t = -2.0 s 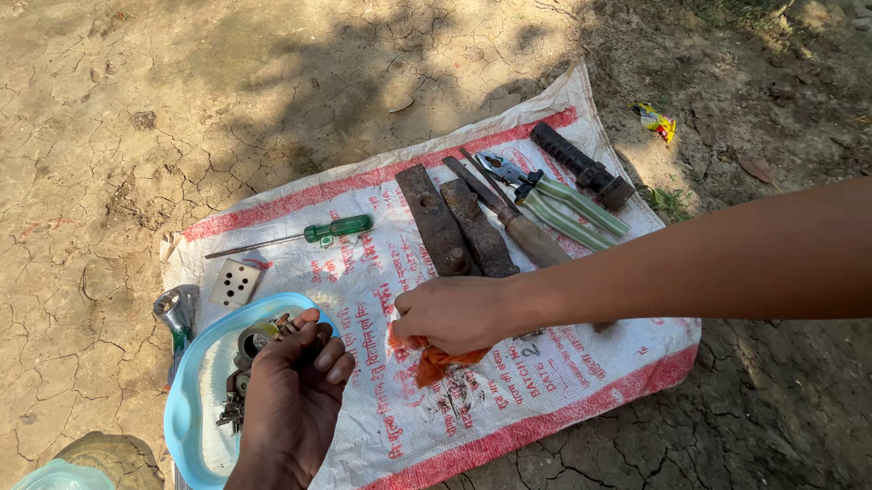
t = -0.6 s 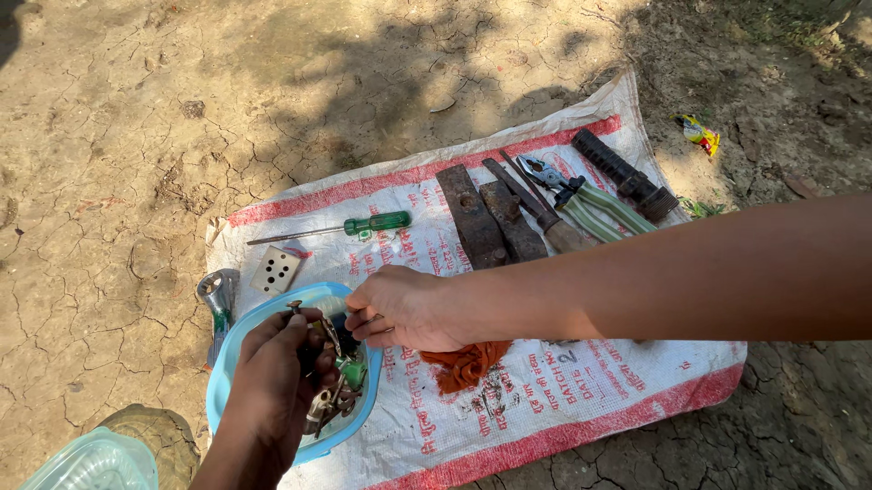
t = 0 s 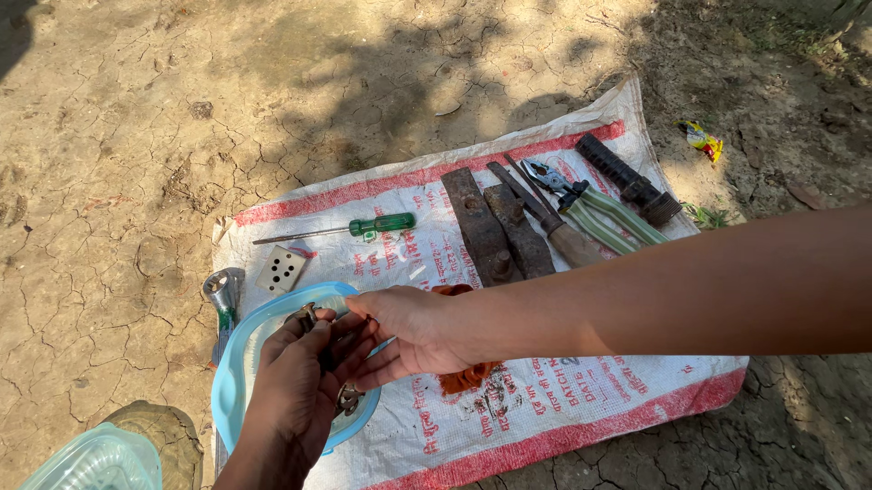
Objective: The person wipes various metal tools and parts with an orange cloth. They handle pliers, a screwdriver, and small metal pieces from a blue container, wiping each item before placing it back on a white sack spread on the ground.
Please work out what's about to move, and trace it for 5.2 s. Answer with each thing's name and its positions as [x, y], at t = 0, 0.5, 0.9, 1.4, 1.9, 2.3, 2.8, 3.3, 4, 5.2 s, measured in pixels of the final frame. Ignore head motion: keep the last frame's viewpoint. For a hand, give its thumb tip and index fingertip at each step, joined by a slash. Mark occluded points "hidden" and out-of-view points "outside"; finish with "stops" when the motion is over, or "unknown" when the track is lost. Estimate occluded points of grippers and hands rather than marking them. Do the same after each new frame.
orange cloth: [466, 374] [466, 374] [466, 374] [466, 374] [466, 374] [457, 360] [430, 348] [398, 406] [409, 378] [328, 326]
blue plastic container of small parts: [296, 374] [296, 374] [296, 374] [303, 373] [305, 361] [300, 355] [300, 356] [292, 352] [304, 353] [333, 339]
long steel ring spanner: [225, 324] [225, 324] [225, 324] [225, 324] [225, 324] [225, 324] [225, 324] [225, 324] [230, 416] [246, 405]
small metal bolt: [308, 314] [275, 312] [306, 343] [287, 353] hidden hidden hidden hidden hidden hidden
left hand: [319, 322]/[334, 316] [285, 313]/[307, 305] [299, 355]/[310, 340] [296, 366]/[291, 343] [333, 369]/[322, 337] [344, 373]/[339, 350] [330, 360]/[310, 339] [296, 372]/[286, 344] [249, 440]/[221, 433] [256, 405]/[263, 438]
right hand: [349, 301]/[340, 339] [335, 332]/[317, 329] [374, 310]/[339, 308] [383, 339]/[393, 321] [370, 315]/[369, 308] [420, 333]/[406, 313] [482, 395]/[423, 352] [451, 399]/[401, 416] [348, 351]/[362, 343] [299, 271]/[300, 279]

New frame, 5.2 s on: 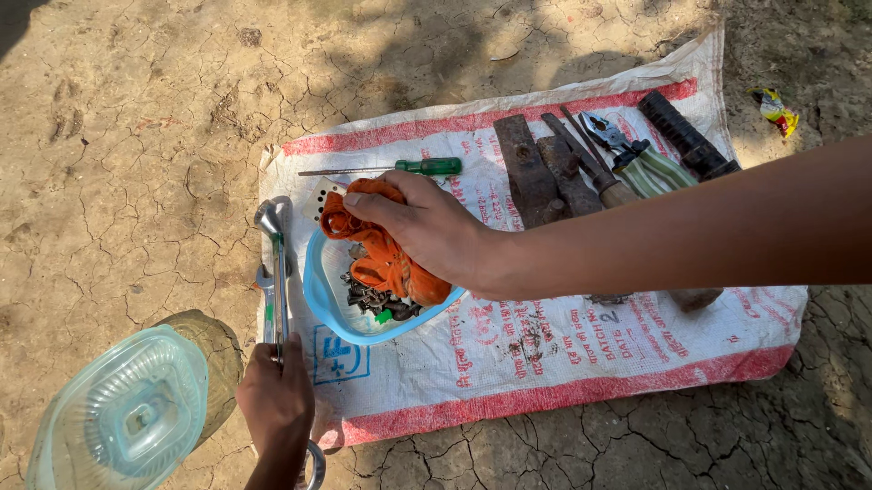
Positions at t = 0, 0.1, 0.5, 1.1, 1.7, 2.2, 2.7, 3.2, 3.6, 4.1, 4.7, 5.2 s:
orange cloth: [381, 253] [378, 259] [395, 265] [417, 269] [469, 233] [485, 286] [478, 294] [564, 255] [556, 247] [562, 188] [569, 201] [432, 152]
blue plastic container of small parts: [375, 279] [375, 279] [375, 279] [375, 279] [377, 275] [331, 271] stops
long steel ring spanner: [282, 333] [291, 334] [281, 236] stops
left hand: [291, 335]/[295, 367] [305, 340]/[292, 364] [277, 346]/[270, 346] [293, 346]/[271, 321] [335, 302]/[297, 298] [266, 317]/[221, 298] [558, 209]/[543, 197] [479, 194]/[485, 185] [520, 186]/[529, 175] [512, 191]/[510, 170] [519, 182]/[498, 154] [544, 189]/[532, 143]
right hand: [350, 199]/[347, 211] [345, 210]/[347, 222] [368, 226]/[366, 229] [392, 242]/[385, 247] [463, 243]/[459, 218] [564, 268]/[527, 260] [547, 332]/[529, 277] [593, 261]/[592, 225] [592, 258]/[575, 241] [602, 189]/[589, 165] [615, 194]/[595, 183] [459, 150]/[446, 135]

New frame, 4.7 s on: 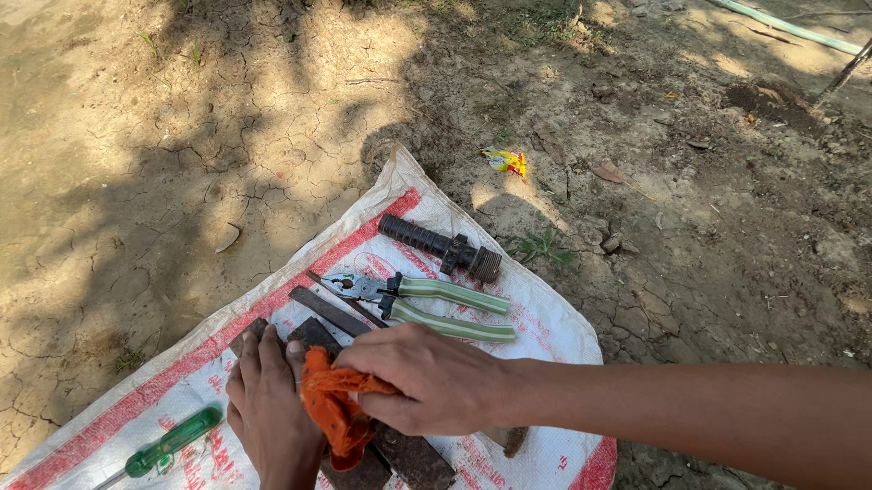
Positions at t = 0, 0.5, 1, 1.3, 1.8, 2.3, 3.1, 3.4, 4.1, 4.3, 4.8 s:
orange cloth: [337, 403] [137, 431] [219, 454] [219, 454] [219, 454] [219, 454] [219, 454] [219, 454] [204, 452] [240, 457] outside
green-handled pliers: [411, 299] [411, 299] [411, 299] [418, 288] [409, 298] outside outside outside outside outside outside
left hand: [303, 353]/[266, 329] [334, 347]/[297, 301] [337, 355]/[326, 297] [335, 357]/[325, 302] [335, 351]/[322, 302] [185, 489]/[305, 453] outside outside outside outside outside
right hand: [364, 401]/[346, 381] [145, 445]/[128, 423] [371, 325]/[355, 266] [375, 302]/[380, 267] [356, 286]/[373, 249] [165, 477]/[210, 385] outside outside/[341, 484] [241, 465]/[230, 441] [177, 454]/[185, 431] outside

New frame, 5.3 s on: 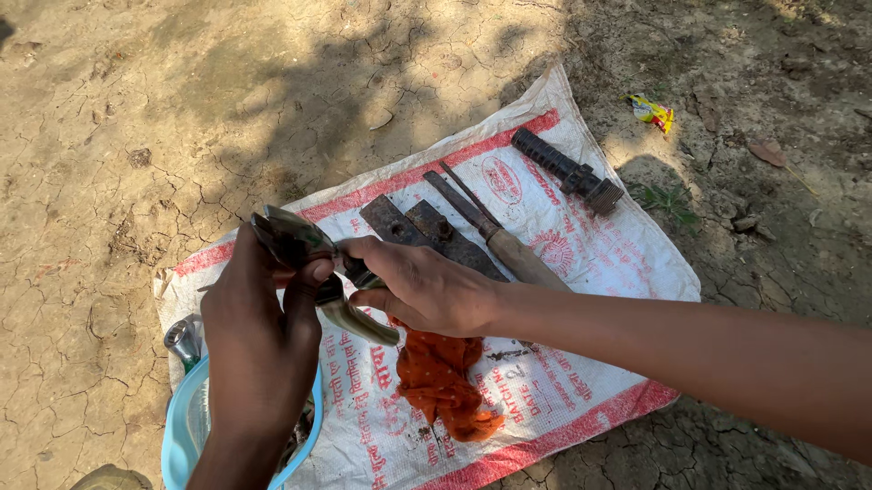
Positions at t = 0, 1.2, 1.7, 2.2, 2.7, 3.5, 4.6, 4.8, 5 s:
orange cloth: [439, 378] [311, 331] [362, 328] [262, 341] [316, 317] [381, 335] [337, 270] [293, 271] [326, 319]
green-handled pliers: [334, 283] [285, 305] [298, 327] [244, 362] [260, 363] [291, 339] [294, 364] [309, 355] [298, 353]
left hand: [322, 268]/[303, 258] [299, 314]/[285, 290] [275, 329]/[260, 316] [157, 319]/[217, 314] [74, 355]/[208, 293] [190, 304]/[157, 250] [182, 318]/[247, 338] [242, 294]/[302, 330] [208, 284]/[273, 309]
right hand: [360, 306]/[340, 252] [288, 252]/[289, 278] [345, 303]/[360, 308] [266, 342]/[260, 328] [313, 297]/[310, 291] [420, 328]/[368, 301] [356, 282]/[360, 276] [317, 301]/[332, 315] [330, 331]/[337, 340]

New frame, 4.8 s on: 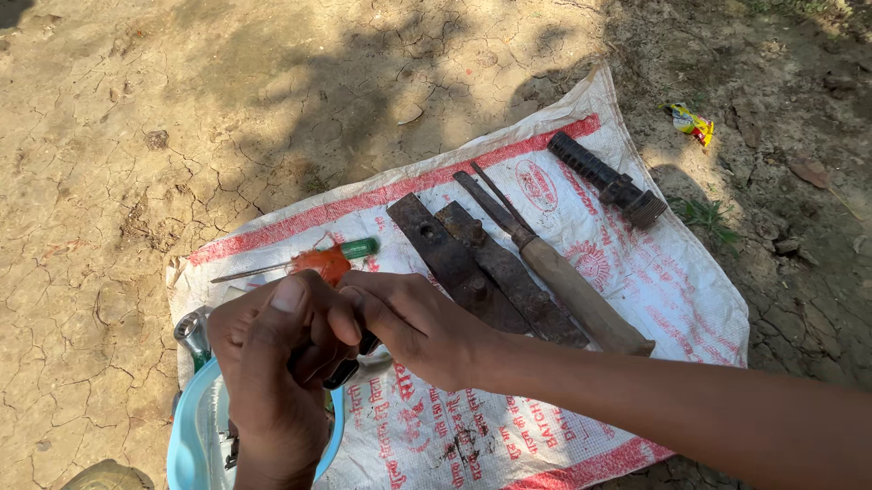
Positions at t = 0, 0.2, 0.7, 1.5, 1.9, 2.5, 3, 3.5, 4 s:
orange cloth: [324, 264] [354, 315] [396, 355] [367, 285] [383, 284] [359, 269] [367, 296] [363, 282] [424, 335]
green-handled pliers: [349, 359] [335, 355] [322, 376] [320, 301] [358, 311] [351, 283] [353, 303] [340, 317] [347, 323]
left hand: [280, 290]/[340, 331] [243, 276]/[308, 306] [184, 345]/[242, 352] [192, 198]/[227, 175] [310, 160]/[320, 152] [280, 119]/[299, 121] [321, 178]/[330, 152] [291, 184]/[309, 175] [262, 194]/[295, 197]
right hand: [355, 299]/[364, 314] [364, 331]/[365, 339] [396, 395]/[401, 357] [380, 386]/[374, 298] [359, 371]/[373, 314] [354, 337]/[357, 291] [347, 355]/[376, 327] [364, 341]/[363, 316] [422, 367]/[428, 333]

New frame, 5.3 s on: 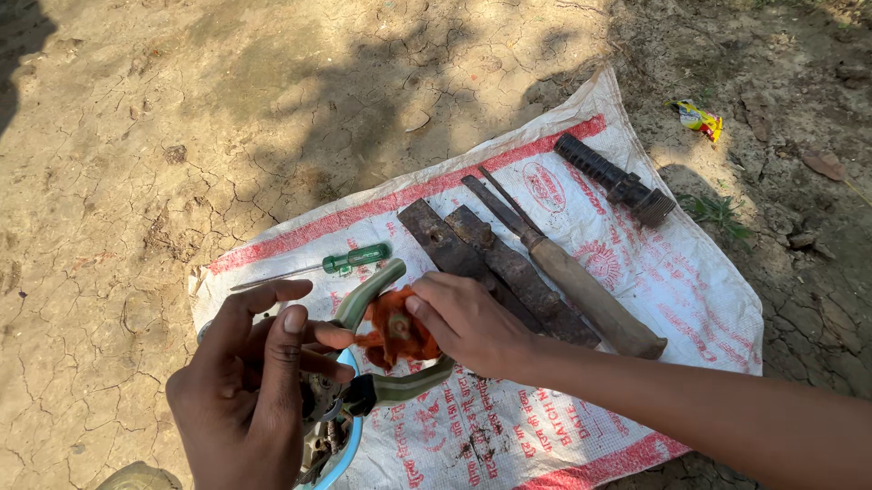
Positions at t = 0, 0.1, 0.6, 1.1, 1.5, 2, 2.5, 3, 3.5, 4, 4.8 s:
orange cloth: [398, 329] [415, 308] [416, 361] [426, 341] [401, 354] [439, 403] [388, 372] [459, 381] [419, 384] [371, 290] [407, 331]
green-handled pliers: [354, 367] [358, 367] [391, 386] [377, 335] [346, 297] [397, 365] [434, 351] [401, 356] [384, 352] [413, 368] [411, 374]
left hand: [288, 311]/[303, 296] [293, 301]/[308, 288] [318, 311]/[327, 296] [130, 301]/[213, 244] [336, 309]/[380, 302] [364, 338]/[416, 334] [346, 341]/[412, 316] [347, 338]/[418, 315] [344, 338]/[440, 330] [342, 344]/[418, 325] [343, 351]/[407, 312]
right hand: [407, 300]/[420, 307] [400, 247]/[407, 260] [386, 302]/[384, 333] [402, 265]/[444, 307] [374, 318]/[407, 325] [476, 422]/[460, 409] [403, 417]/[399, 377] [480, 377]/[476, 359] [467, 442]/[453, 408] [412, 338]/[390, 306] [432, 359]/[418, 334]

